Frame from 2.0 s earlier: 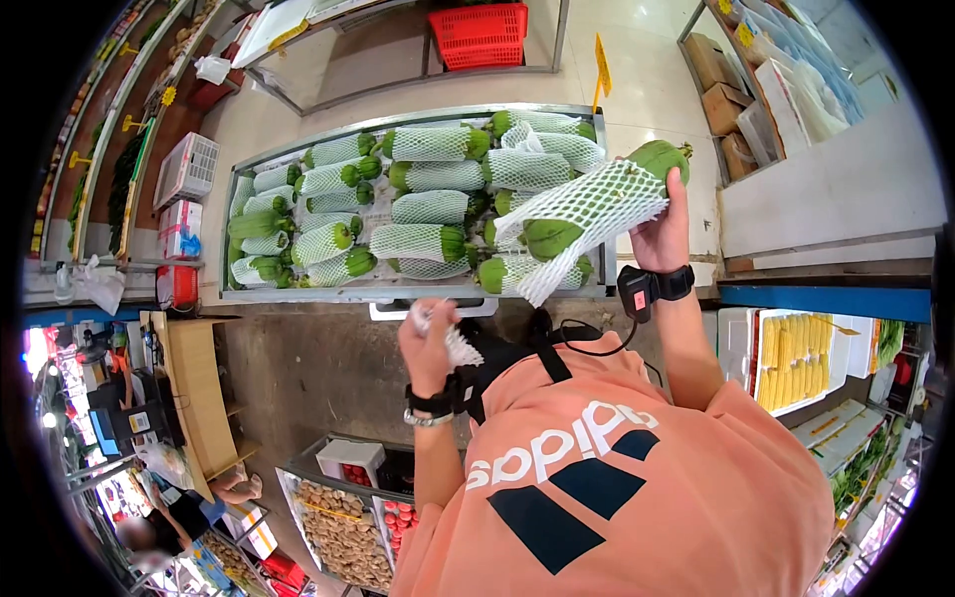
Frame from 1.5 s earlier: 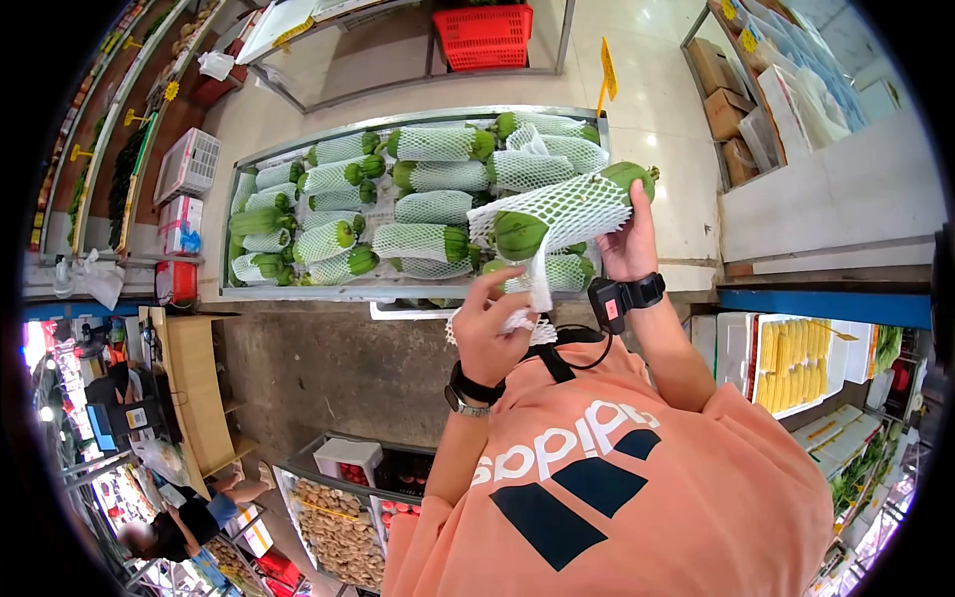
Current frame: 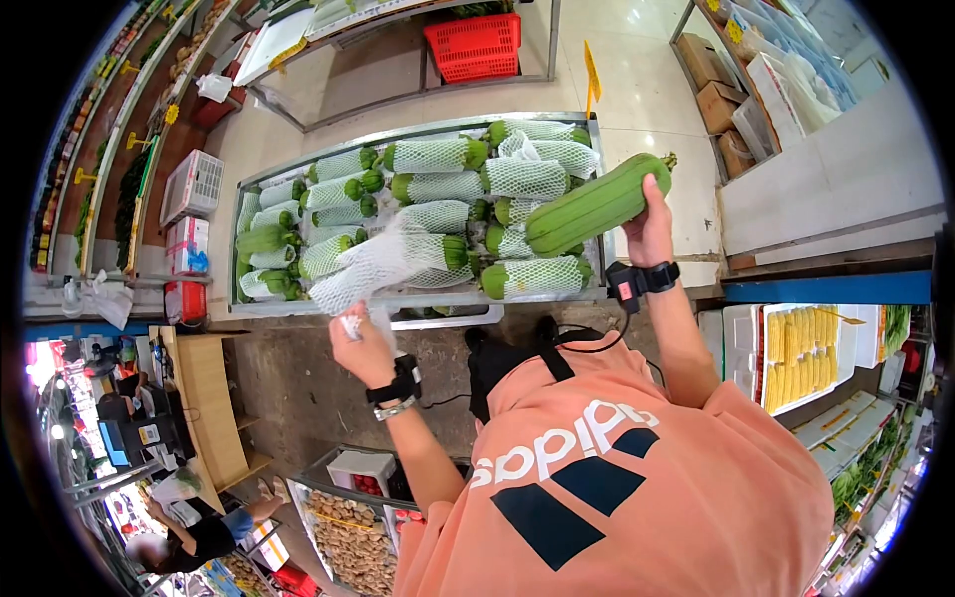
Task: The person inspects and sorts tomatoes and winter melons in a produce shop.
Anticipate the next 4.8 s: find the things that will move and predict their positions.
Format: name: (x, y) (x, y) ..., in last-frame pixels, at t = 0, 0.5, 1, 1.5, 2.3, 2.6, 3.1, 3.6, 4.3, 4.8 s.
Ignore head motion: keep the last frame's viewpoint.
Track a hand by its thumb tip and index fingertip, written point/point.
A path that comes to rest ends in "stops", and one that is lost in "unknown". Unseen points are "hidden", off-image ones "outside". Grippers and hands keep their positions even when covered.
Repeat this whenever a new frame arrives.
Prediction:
ridged green gourd: (597, 204) (536, 239) (522, 248) (522, 248) hidden hidden hidden hidden hidden hidden
torn white foam netting: (373, 266) (371, 344) (333, 397) (274, 435) (227, 451) (213, 430) (202, 464) (207, 514) (258, 577) outside
left hand: (359, 308)/(358, 310) (372, 372)/(369, 375) (334, 419)/(332, 420) (283, 460)/(280, 458) (234, 450)/(231, 446) (222, 431)/(219, 422) (214, 482)/(208, 468) (216, 508)/(220, 502) (266, 575)/(263, 570) outside
right hand: (649, 176)/(627, 173) (574, 219)/(572, 230) (581, 229)/(582, 233) (281, 420)/(282, 415) (222, 447)/(217, 449) (204, 425)/(199, 428) (190, 462)/(188, 463) (205, 507)/(201, 508) (246, 574)/(247, 577) outside

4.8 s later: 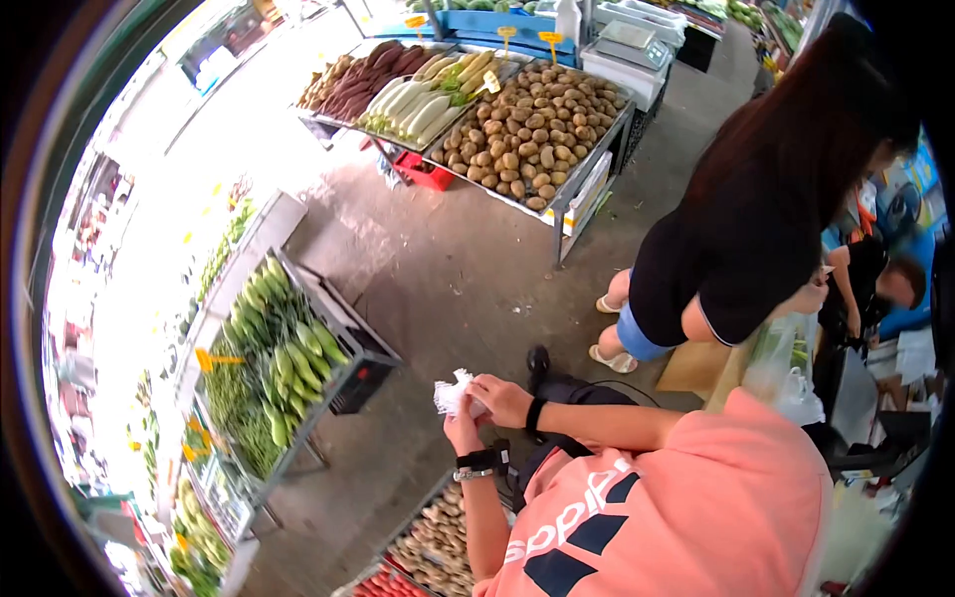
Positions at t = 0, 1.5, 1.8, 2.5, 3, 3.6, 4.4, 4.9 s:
torn white foam netting: (454, 394) (593, 200) hidden hidden hidden hidden hidden hidden
left hand: (462, 392)/(463, 388) (430, 229)/(430, 238) (449, 221)/(451, 230) (424, 235)/(427, 241) (350, 342)/(355, 345) (374, 439)/(380, 436) (302, 534)/(303, 531) (268, 582)/(268, 578)
right hand: (479, 416)/(467, 391) (588, 197)/(589, 204) (581, 210)/(581, 215) (586, 242)/(579, 255) (448, 251)/(452, 251) (307, 389)/(311, 395) (249, 497)/(252, 499) (221, 548)/(223, 548)

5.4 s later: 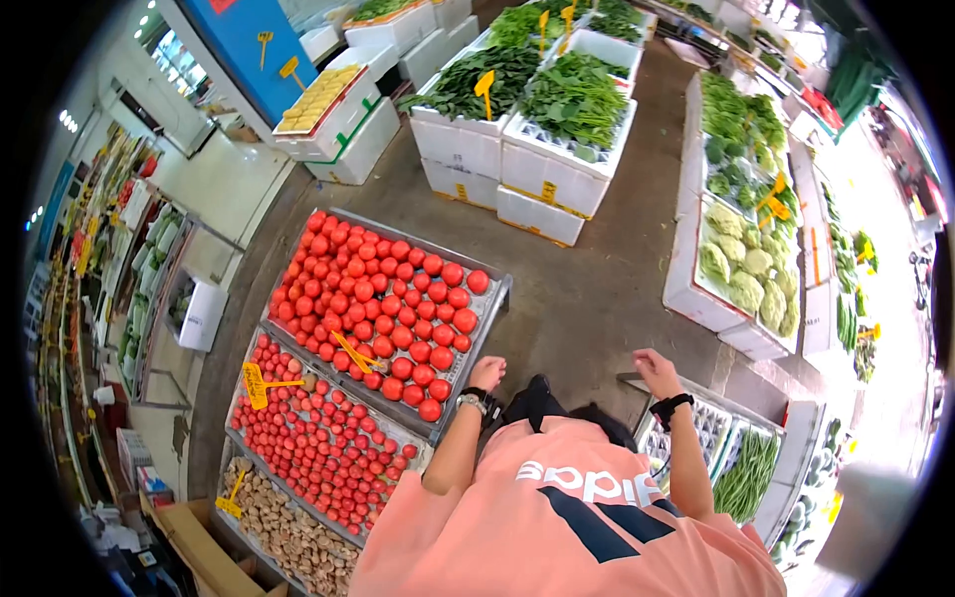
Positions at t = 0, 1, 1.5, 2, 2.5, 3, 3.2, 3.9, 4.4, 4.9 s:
left hand: (500, 359)/(505, 361) (518, 306)/(524, 304) (307, 165)/(314, 166) (228, 109)/(231, 108) (200, 120)/(200, 120) (187, 172)/(182, 179) (171, 187)/(170, 193) (140, 262)/(140, 267) (135, 323)/(129, 318) (140, 329)/(136, 323)
right hand: (638, 363)/(637, 354) (444, 141)/(437, 145) (333, 147)/(326, 154) (270, 105)/(266, 110) (225, 119)/(225, 124) (161, 183)/(163, 186) (144, 206)/(146, 209) (126, 268)/(126, 271) (136, 277)/(136, 275) (140, 290)/(142, 286)

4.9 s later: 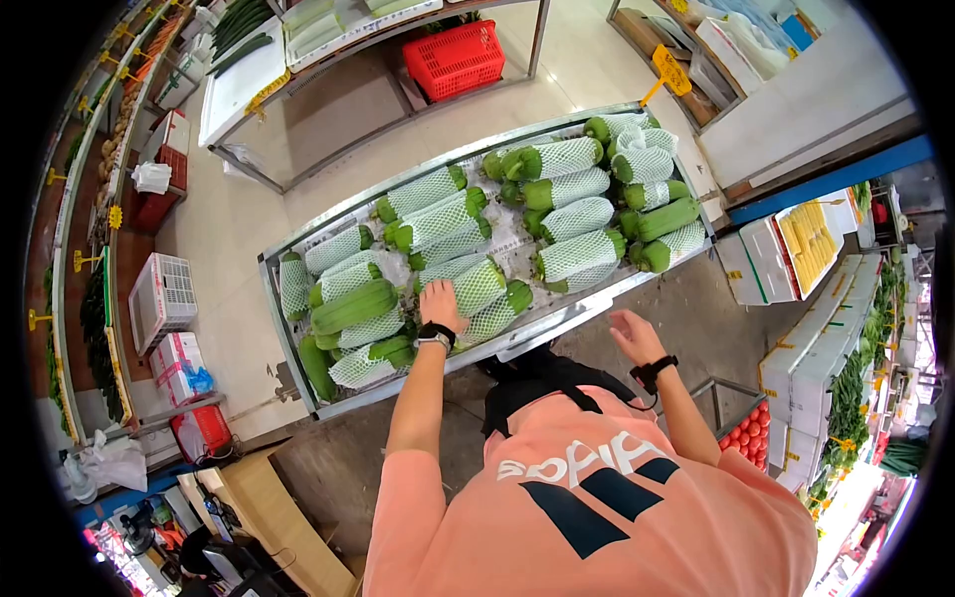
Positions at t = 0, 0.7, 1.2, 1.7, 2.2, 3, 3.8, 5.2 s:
light green gourd in foam net: (470, 288) (472, 289) (471, 301) (472, 310) (473, 308) (473, 306) (467, 291) (483, 273)
green gourd in foam net: (451, 269) (451, 269) (453, 275) (451, 284) (454, 278) (452, 276) (565, 232) (469, 318)
left hand: (463, 320)/(447, 287) (464, 319)/(448, 284) (465, 328)/(450, 294) (467, 335)/(450, 305) (466, 334)/(451, 302) (471, 334)/(451, 301) (464, 319)/(447, 288) (490, 356)/(470, 262)
right hand: (613, 331)/(614, 315) (508, 324)/(493, 309) (487, 259)/(482, 246) (481, 281)/(470, 257) (483, 274)/(467, 251) (481, 278)/(466, 250) (597, 242)/(585, 239) (560, 360)/(551, 282)

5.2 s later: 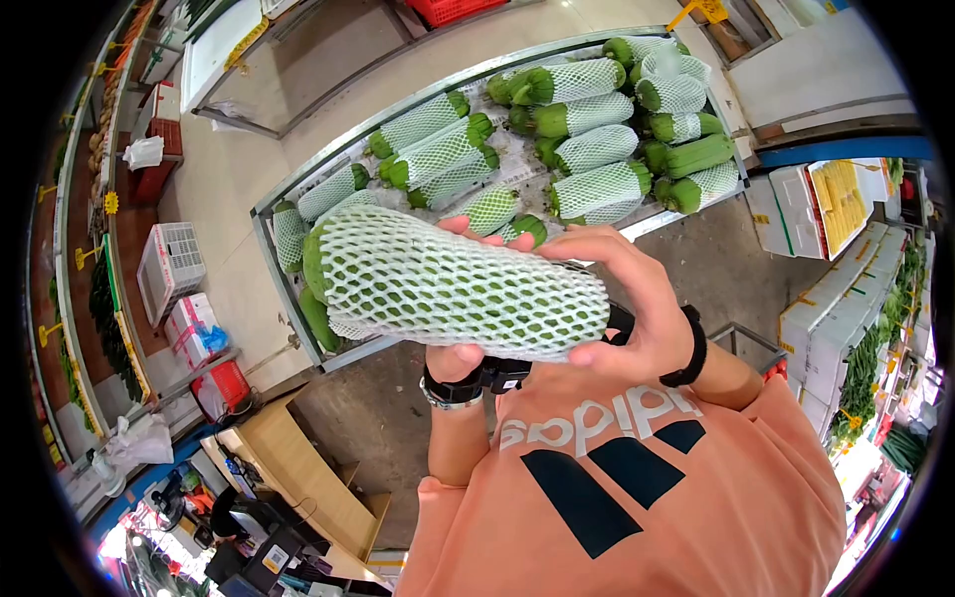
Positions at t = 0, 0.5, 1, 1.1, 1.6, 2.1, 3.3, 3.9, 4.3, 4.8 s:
light green gourd in foam net: (485, 210) (485, 210) (485, 210) (485, 210) (485, 210) (470, 221) (470, 216) (460, 217) stops
green gourd in foam net: (455, 287) (467, 280) (428, 200) (445, 191) (457, 185) stops
left hand: (472, 352)/(455, 215) (493, 339)/(477, 222) (451, 230)/(409, 200) (455, 225)/(420, 193) (450, 199)/(450, 171) (460, 238)/(460, 209) (470, 232)/(454, 221) (483, 277)/(467, 250) (494, 261)/(490, 231) (495, 246)/(493, 235)
right hand: (567, 352)/(557, 250) (575, 339)/(565, 260) (687, 283)/(686, 260) (684, 286)/(683, 265) (668, 307)/(667, 288) (650, 303)/(649, 283) (510, 262)/(489, 246) (502, 266)/(489, 238) (517, 234)/(499, 213) (600, 208)/(585, 169)

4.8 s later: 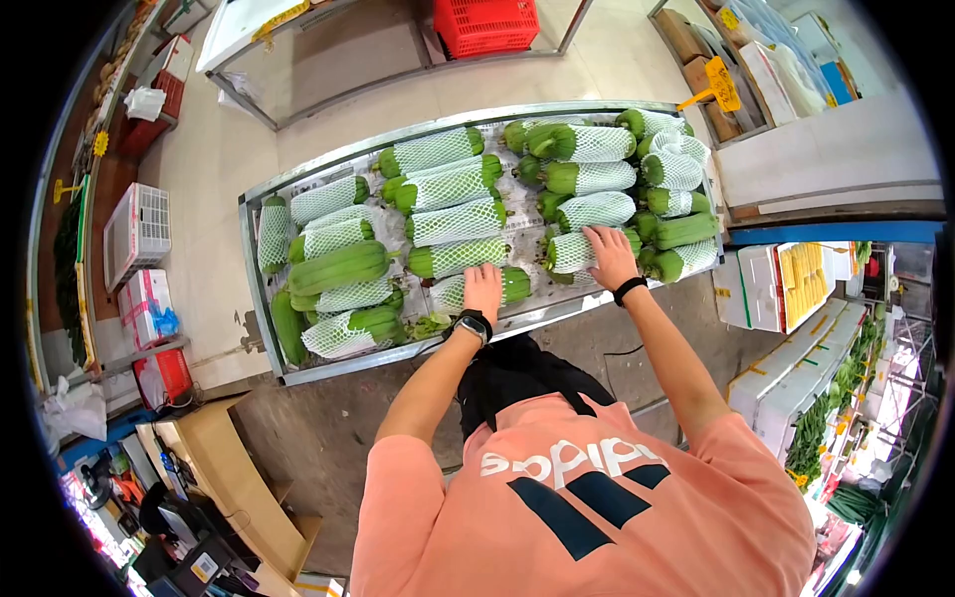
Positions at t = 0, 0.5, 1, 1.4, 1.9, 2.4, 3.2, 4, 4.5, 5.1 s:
large green gourd in foam net: (591, 249) (587, 249) (467, 272) stops
green gourd in foam net: (585, 143) (585, 143) (585, 143) (585, 143) (585, 143) (585, 143) (570, 140) (424, 158) (432, 154) (432, 154)
left hand: (485, 288)/(485, 277) (478, 303)/(474, 281) (472, 326)/(468, 313) (475, 323)/(466, 301) (492, 310)/(482, 276) (501, 305)/(485, 273) (501, 304)/(481, 273) (488, 310)/(476, 276) (331, 304)/(321, 253) (327, 284)/(325, 244)
right hand: (592, 268)/(587, 229) (597, 263)/(583, 232) (482, 292)/(460, 257) (490, 293)/(474, 253) (601, 234)/(589, 201) (595, 225)/(589, 201) (586, 156)/(575, 119) (449, 171)/(426, 143) (591, 257)/(584, 225) (655, 348)/(665, 331)

